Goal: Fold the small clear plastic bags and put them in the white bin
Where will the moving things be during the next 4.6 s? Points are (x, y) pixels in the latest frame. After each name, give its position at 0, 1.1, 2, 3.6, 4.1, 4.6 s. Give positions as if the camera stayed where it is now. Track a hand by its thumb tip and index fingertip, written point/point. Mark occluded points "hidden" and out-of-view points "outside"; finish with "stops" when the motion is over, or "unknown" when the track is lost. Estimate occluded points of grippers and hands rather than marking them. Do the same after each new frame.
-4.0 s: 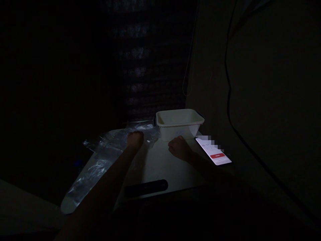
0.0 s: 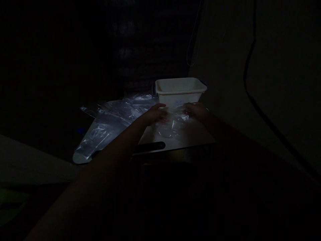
left hand: (166, 113)/(168, 109) (161, 115)/(162, 117) (156, 116)/(154, 116) (180, 129)/(175, 120) (182, 140)/(178, 126) (183, 138)/(178, 125)
right hand: (183, 105)/(185, 109) (184, 111)/(186, 113) (188, 116)/(187, 115) (192, 114)/(190, 111) unknown

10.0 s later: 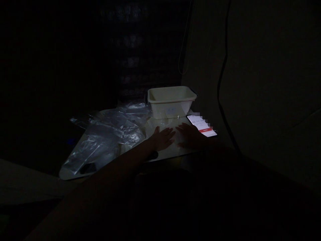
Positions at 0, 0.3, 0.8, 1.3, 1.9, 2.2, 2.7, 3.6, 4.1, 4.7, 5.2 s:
small clear plastic bag: (173, 129) (173, 128) (174, 127) (173, 126) (173, 126) (173, 127) (173, 127) (172, 128) (172, 127) (170, 129) (165, 129)
right hand: (178, 146)/(175, 128) (178, 142)/(176, 128) (177, 139)/(175, 127) (178, 134)/(178, 121) (176, 137)/(175, 124) (176, 151)/(174, 131) (177, 158)/(172, 135) (178, 159)/(172, 135) (177, 140)/(174, 132) (177, 139)/(174, 129) (175, 139)/(170, 132)

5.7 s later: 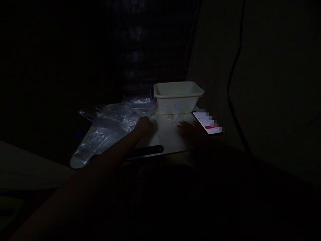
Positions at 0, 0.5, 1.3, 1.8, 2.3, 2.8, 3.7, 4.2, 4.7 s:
small clear plastic bag: (170, 124) (170, 123) (169, 123) (168, 123) (169, 125) (174, 127) (175, 127) (173, 117) (174, 119)
left hand: (152, 123)/(149, 125) (156, 121)/(154, 122) (159, 126)/(163, 119) (164, 135)/(162, 126) (163, 133)/(161, 124) (161, 160)/(168, 132) (169, 130)/(170, 135) (164, 112)/(165, 117) (167, 112)/(166, 118)
right hand: (181, 134)/(176, 129) (178, 132)/(174, 125) (179, 126)/(174, 120) (166, 132)/(165, 125) (178, 123)/(174, 118) (190, 128)/(184, 123) (186, 125)/(178, 124) unknown

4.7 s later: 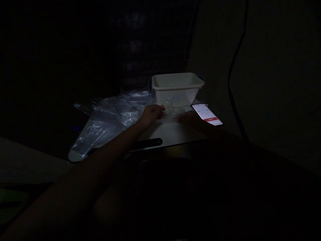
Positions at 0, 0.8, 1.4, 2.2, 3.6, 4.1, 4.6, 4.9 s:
small clear plastic bag: (173, 112) (171, 111) (173, 118) stops
left hand: (165, 105)/(164, 111) (159, 124)/(158, 124) (162, 125)/(162, 121) (162, 127)/(160, 121) (161, 127)/(162, 123) (160, 127)/(162, 123) (158, 119)/(158, 119) (168, 120)/(166, 113)

